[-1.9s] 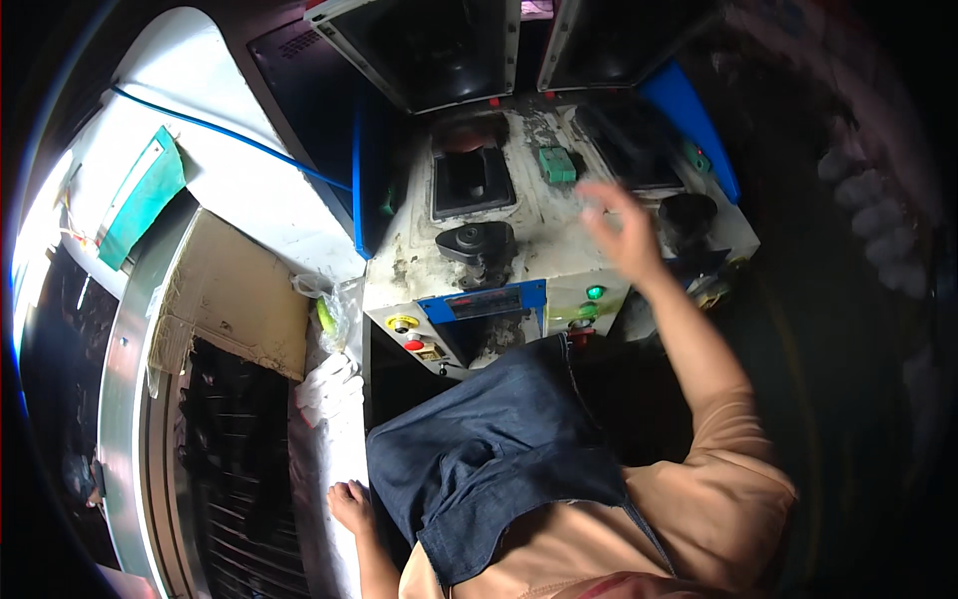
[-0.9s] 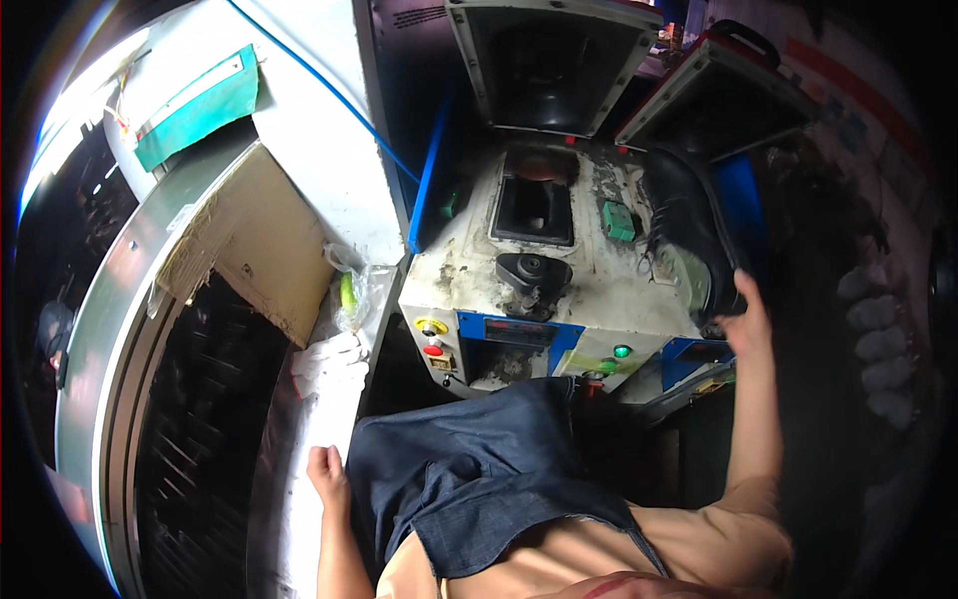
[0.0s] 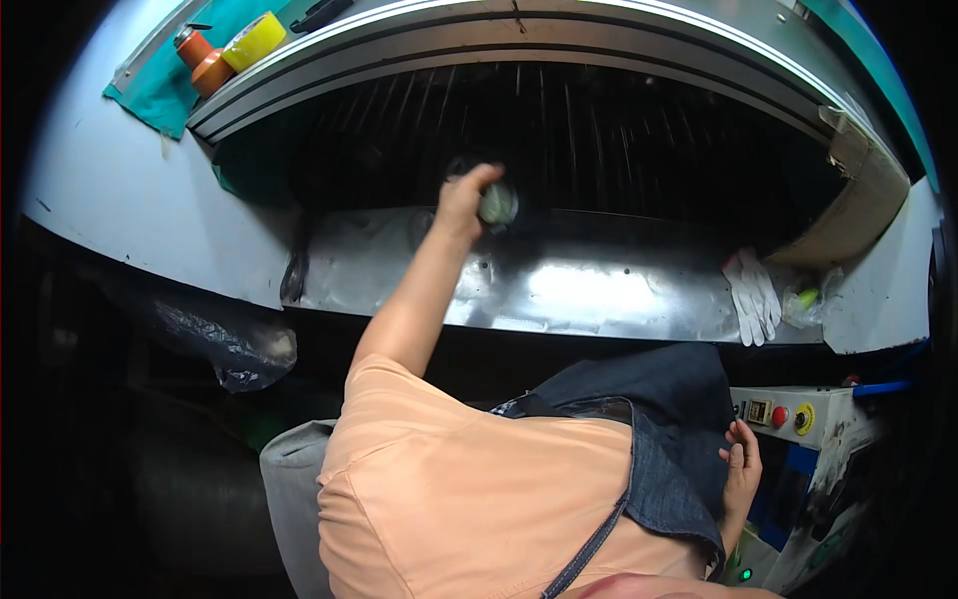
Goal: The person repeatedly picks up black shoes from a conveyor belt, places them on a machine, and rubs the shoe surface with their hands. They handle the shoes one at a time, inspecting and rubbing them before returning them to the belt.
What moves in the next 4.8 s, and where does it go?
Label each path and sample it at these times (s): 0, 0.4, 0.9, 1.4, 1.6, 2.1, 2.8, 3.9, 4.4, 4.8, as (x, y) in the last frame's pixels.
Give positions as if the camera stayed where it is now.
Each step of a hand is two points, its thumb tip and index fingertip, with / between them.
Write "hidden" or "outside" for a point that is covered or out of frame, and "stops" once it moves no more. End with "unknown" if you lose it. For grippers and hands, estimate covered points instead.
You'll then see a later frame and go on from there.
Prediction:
black shoe: (484, 192) (440, 115) hidden hidden hidden hidden hidden hidden hidden hidden
black shoe: hidden hidden hidden hidden (533, 211) (714, 453) (792, 497) (865, 457) stops
left hand: (494, 167)/(497, 162) (445, 124)/(419, 117) (516, 106)/(496, 85) (562, 138)/(538, 111) (580, 188)/(573, 168) (683, 452)/(771, 458) (756, 368)/(760, 354) (708, 322)/(697, 315) (726, 320)/(711, 321) (765, 412)/(759, 404)
right hand: (735, 444)/(739, 421) (719, 447)/(728, 429) (716, 467)/(729, 456) (713, 475)/(721, 467) (721, 450)/(730, 437) (784, 524)/(761, 469) (760, 587)/(784, 552) (860, 459)/(881, 463) (812, 549)/(819, 544) (722, 541)/(719, 540)

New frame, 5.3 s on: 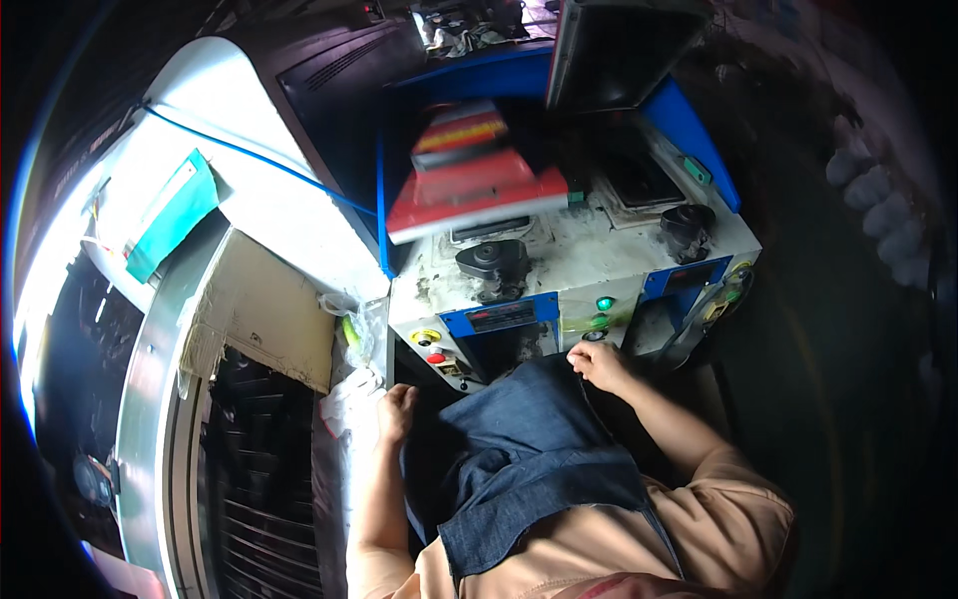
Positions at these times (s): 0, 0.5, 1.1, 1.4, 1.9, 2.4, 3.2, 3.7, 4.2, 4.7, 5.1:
left hand: (416, 389)/(415, 392) (404, 447)/(403, 426) (400, 448)/(400, 425) (400, 449)/(401, 425) (402, 448)/(402, 424) (401, 448)/(401, 425) (401, 448)/(401, 424) (401, 448)/(401, 425) (401, 448)/(401, 424) (403, 446)/(404, 423) (411, 445)/(404, 425)
right hand: (571, 357)/(572, 357) (512, 402)/(516, 397) stops

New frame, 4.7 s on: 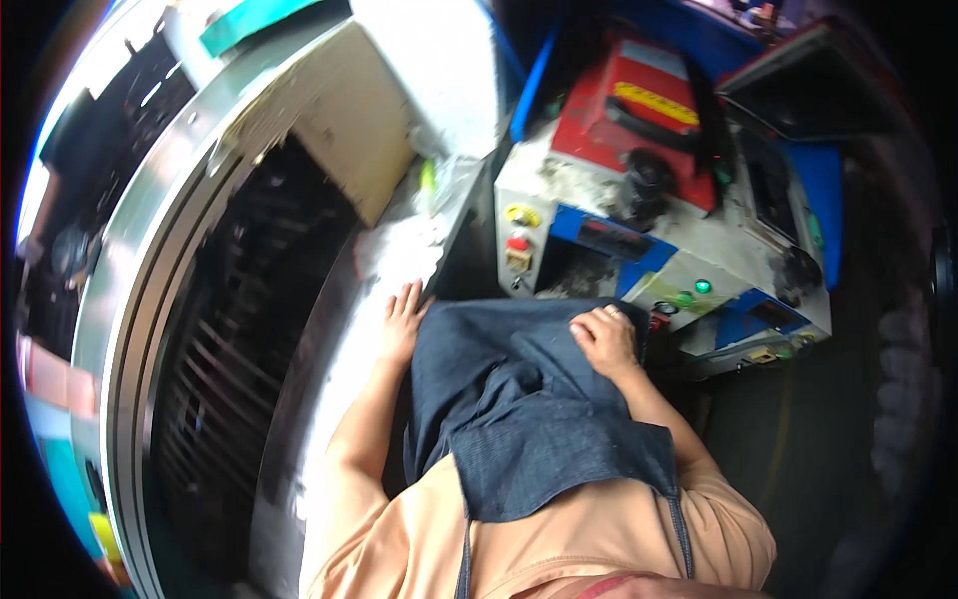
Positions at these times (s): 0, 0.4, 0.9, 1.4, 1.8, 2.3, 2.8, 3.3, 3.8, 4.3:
green cucumber piece: (428, 178) (428, 178) (428, 178) (428, 178) (428, 178) (420, 169) (410, 172) (412, 187) (410, 227) (393, 247)
small clear plastic bag: (442, 177) (442, 177) (442, 177) (442, 177) (442, 177) (442, 177) (431, 164) (445, 184) (430, 216) (476, 250)
left hand: (419, 320)/(432, 296) (430, 323)/(430, 299) (413, 281)/(414, 273) (417, 242)/(414, 240) (412, 196)/(407, 197) (428, 180)/(415, 183) (424, 181)/(410, 191) (419, 206)/(411, 208) (418, 238)/(418, 244) (404, 261)/(386, 262)
right hand: (574, 328)/(578, 327) (574, 324)/(577, 322) (577, 317)/(579, 316) (575, 313)/(576, 314) (579, 315)/(580, 316) (582, 316)/(582, 318) (550, 312)/(547, 302) (443, 204)/(448, 203) (424, 208)/(453, 205) (478, 250)/(473, 235)

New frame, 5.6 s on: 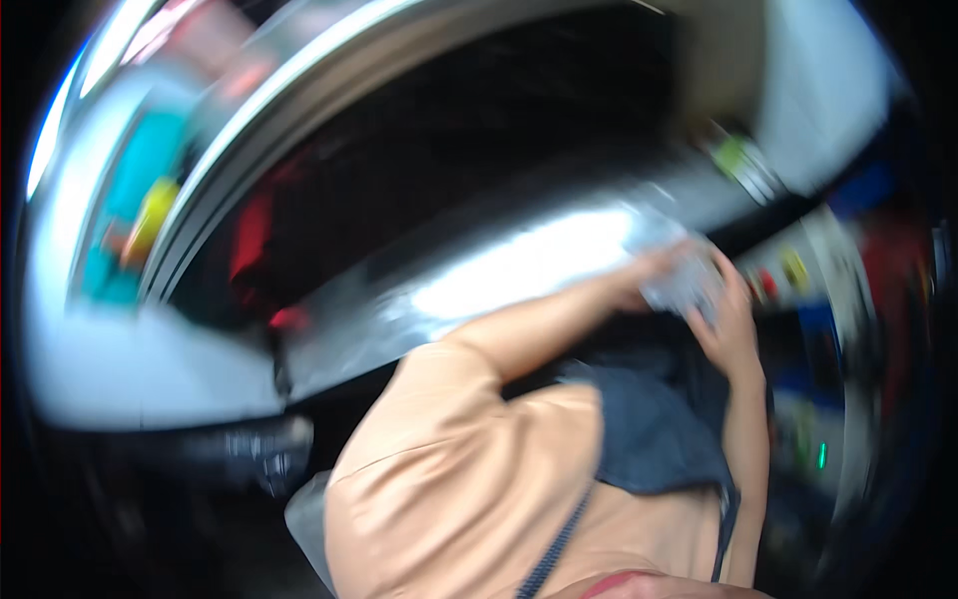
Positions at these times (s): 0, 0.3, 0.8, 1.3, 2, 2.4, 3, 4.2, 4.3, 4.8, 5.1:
black shoe: hidden hidden hidden hidden hidden hidden hidden hidden hidden (551, 203) (737, 377)
small clear plastic bag: (678, 273) (510, 274) (162, 447) (241, 443) (228, 429) (245, 453) hidden hidden hidden hidden hidden
left hand: (689, 256)/(701, 252) (536, 239)/(546, 215) (160, 452)/(151, 437) (225, 446)/(220, 440) (213, 427)/(212, 423) (223, 459)/(227, 463) (108, 444)/(113, 433) (365, 150)/(346, 142) (352, 162)/(338, 151) (457, 235)/(481, 217) (633, 350)/(665, 316)
right hand: (693, 308)/(701, 266) (661, 267)/(658, 225) (594, 259)/(582, 242) (614, 269)/(602, 250) (609, 280)/(597, 261) (615, 287)/(603, 267) (638, 272)/(627, 256) (750, 401)/(758, 391) (748, 388)/(756, 378) (684, 302)/(737, 225) (774, 401)/(825, 358)

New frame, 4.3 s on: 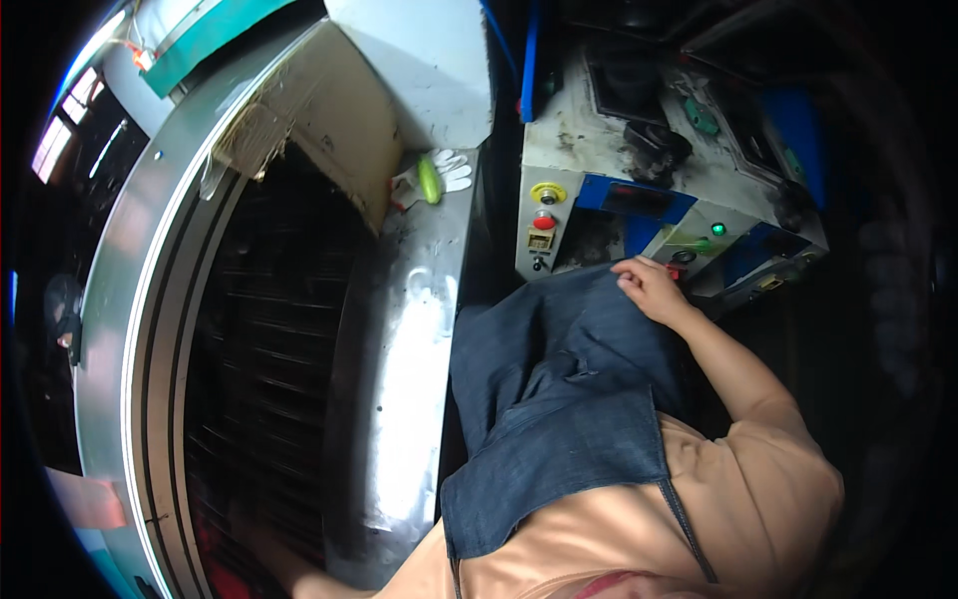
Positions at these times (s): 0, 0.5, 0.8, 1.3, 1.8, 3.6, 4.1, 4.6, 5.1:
black shoe: hidden (366, 402) (602, 320) (660, 277) (732, 187) (765, 130) (765, 130) hidden hidden
left hand: (236, 493)/(220, 494) (351, 477)/(347, 445) (525, 412)/(516, 356) (663, 258)/(622, 194) (759, 131)/(712, 107) (689, 266)/(687, 263) (679, 267)/(675, 264) (520, 268)/(533, 256) (473, 314)/(463, 299)
right hand: (622, 284)/(617, 272) (515, 321)/(477, 244) (644, 275)/(635, 220) (686, 352)/(676, 272) (783, 271)/(758, 232) (781, 278)/(779, 282) (772, 277)/(772, 281) (700, 331)/(698, 328) (609, 331)/(612, 281)

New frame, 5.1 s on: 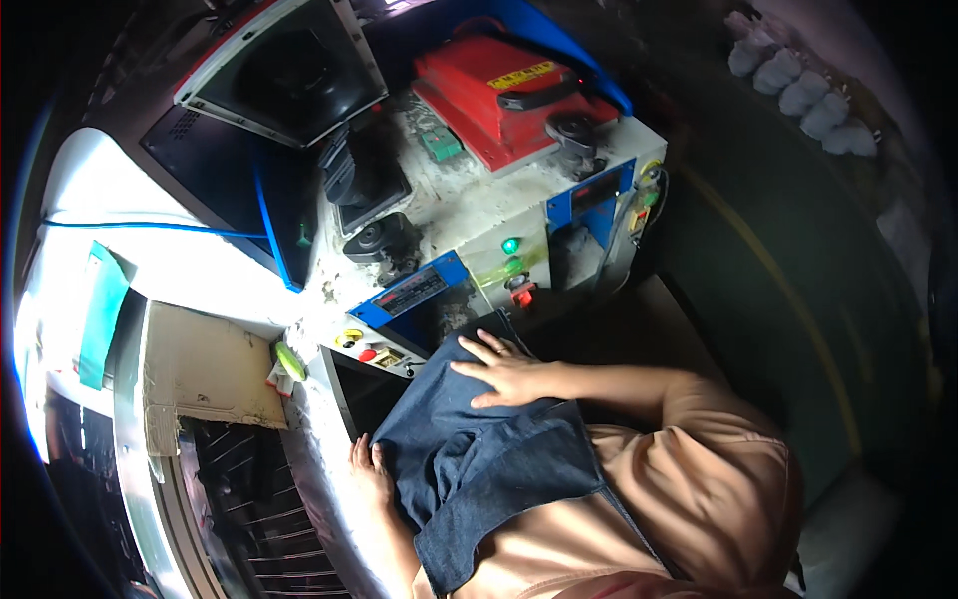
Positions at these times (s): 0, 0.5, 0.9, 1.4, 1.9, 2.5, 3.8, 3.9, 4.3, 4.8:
left hand: (378, 444)/(368, 435) (374, 445)/(367, 437) (374, 446)/(367, 438) (376, 444)/(369, 435) (381, 444)/(371, 436) (375, 441)/(370, 434) (368, 466)/(357, 459) stops
right hand: (480, 401)/(457, 358) (472, 402)/(448, 360) (487, 403)/(463, 370) (494, 399)/(472, 365) (496, 391)/(475, 364) (489, 372)/(474, 352) (468, 358)/(470, 356) (470, 355)/(471, 352) (459, 357)/(456, 353) (456, 383)/(456, 381)

